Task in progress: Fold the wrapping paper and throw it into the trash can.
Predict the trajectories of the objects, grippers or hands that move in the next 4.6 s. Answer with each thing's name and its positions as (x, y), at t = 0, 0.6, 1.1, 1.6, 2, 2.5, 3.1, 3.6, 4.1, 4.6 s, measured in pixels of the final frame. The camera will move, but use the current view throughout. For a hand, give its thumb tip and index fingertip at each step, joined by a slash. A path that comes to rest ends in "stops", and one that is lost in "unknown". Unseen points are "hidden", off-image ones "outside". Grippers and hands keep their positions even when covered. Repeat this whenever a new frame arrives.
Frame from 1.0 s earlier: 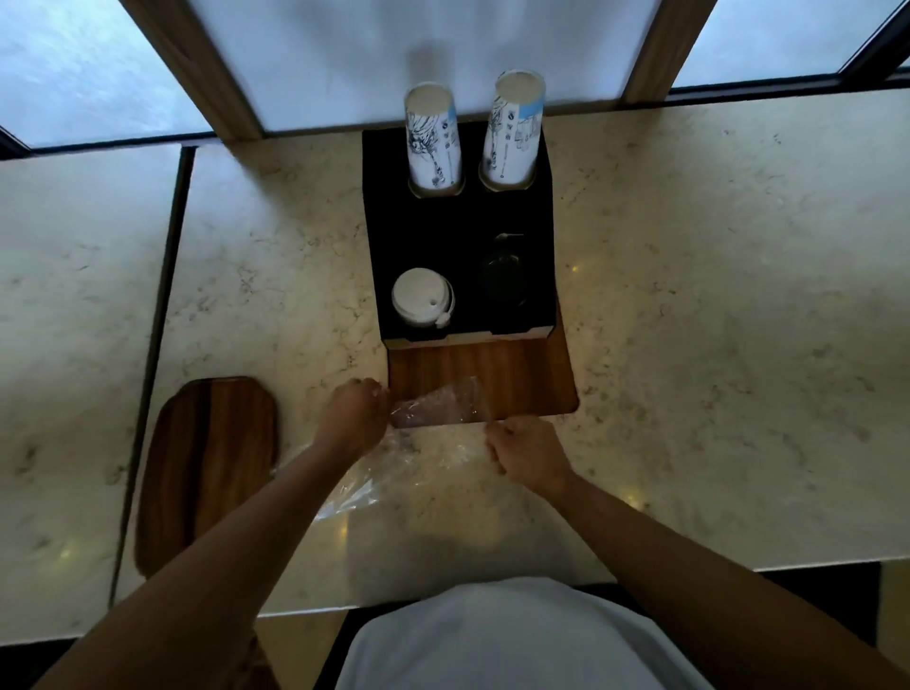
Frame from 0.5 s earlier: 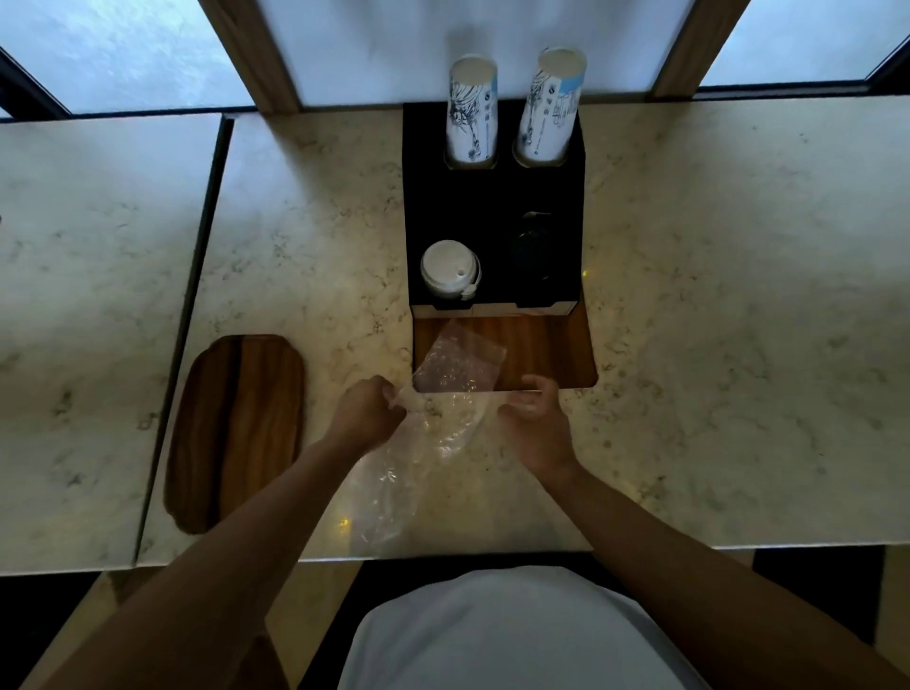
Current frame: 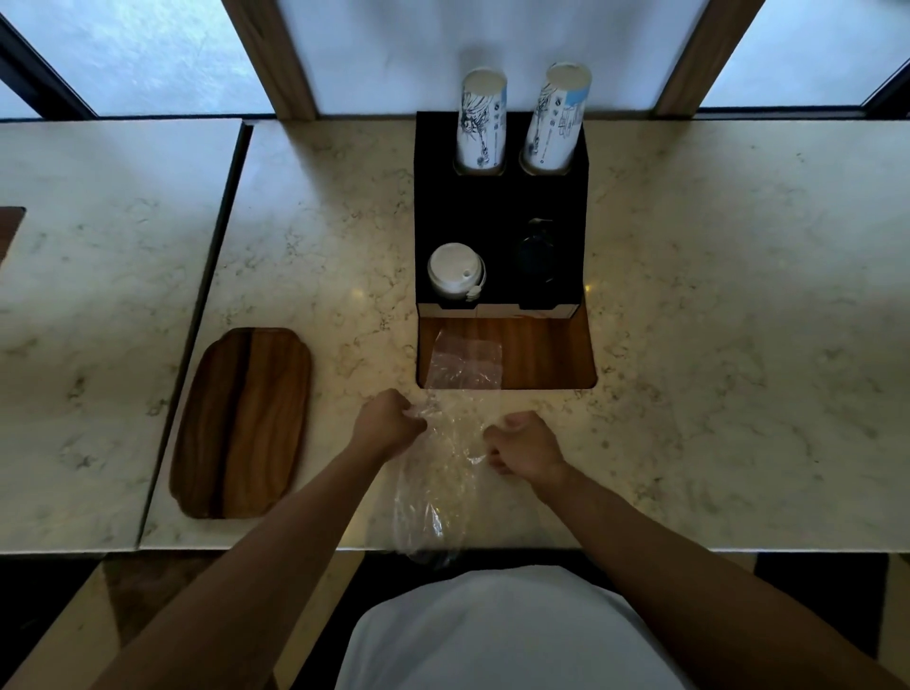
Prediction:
clear plastic wrapper: (448, 441) (476, 431) (478, 420) (479, 390) (488, 380) (487, 404) (487, 415) (485, 407) (493, 416) (494, 447)
left hand: (422, 419)/(410, 416) (438, 432)/(436, 426) (429, 415)/(434, 408) (423, 425)/(442, 394) (454, 416)/(454, 394) (450, 410)/(455, 411) (451, 418)/(461, 419) (445, 413)/(454, 403) (445, 425)/(460, 411) (488, 446)/(478, 430)
right hand: (485, 430)/(502, 417) (508, 417)/(502, 407) (518, 414)/(506, 412) (527, 428)/(514, 400) (522, 409)/(522, 416) (515, 426)/(521, 437) (513, 415)/(517, 429) (525, 415)/(511, 412) (536, 405)/(526, 400) (511, 432)/(518, 420)

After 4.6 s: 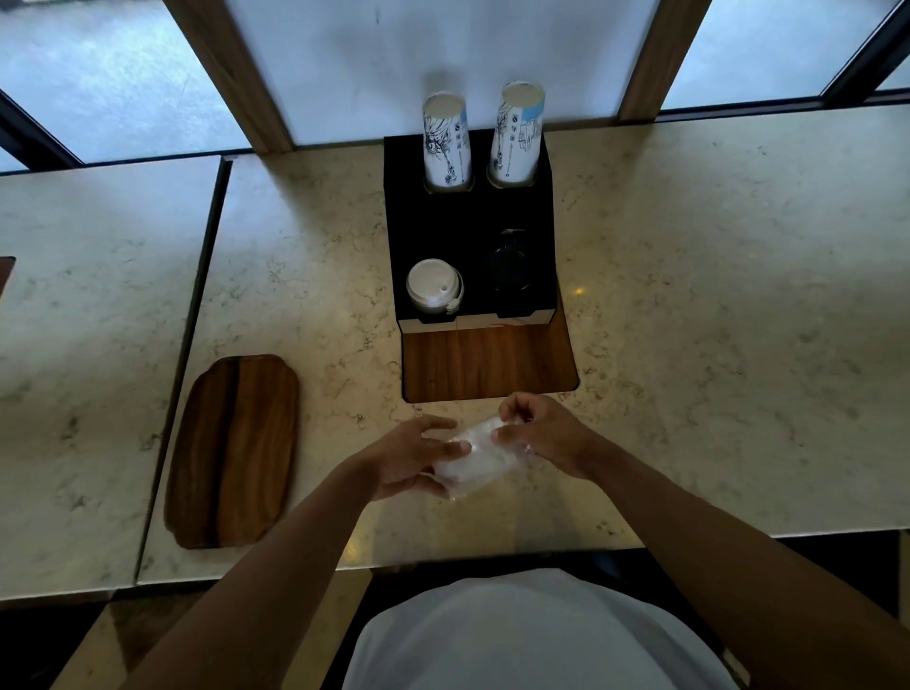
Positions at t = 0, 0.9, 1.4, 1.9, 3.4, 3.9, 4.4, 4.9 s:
clear plastic wrapper: (479, 455) (468, 417) (467, 425) (471, 422) (478, 427) (507, 431) (612, 494) (815, 670)
left hand: (471, 455)/(464, 440) (466, 433)/(463, 427) (444, 424)/(434, 398) (453, 427)/(463, 421) (474, 437)/(471, 414) (496, 447)/(503, 416) (590, 517)/(620, 483) (764, 661)/(823, 651)
right hand: (494, 439)/(501, 427) (471, 422)/(479, 413) (485, 427)/(485, 406) (488, 412)/(483, 417) (489, 434)/(487, 422) (515, 451)/(522, 422) (624, 528)/(640, 492) outside/(838, 677)

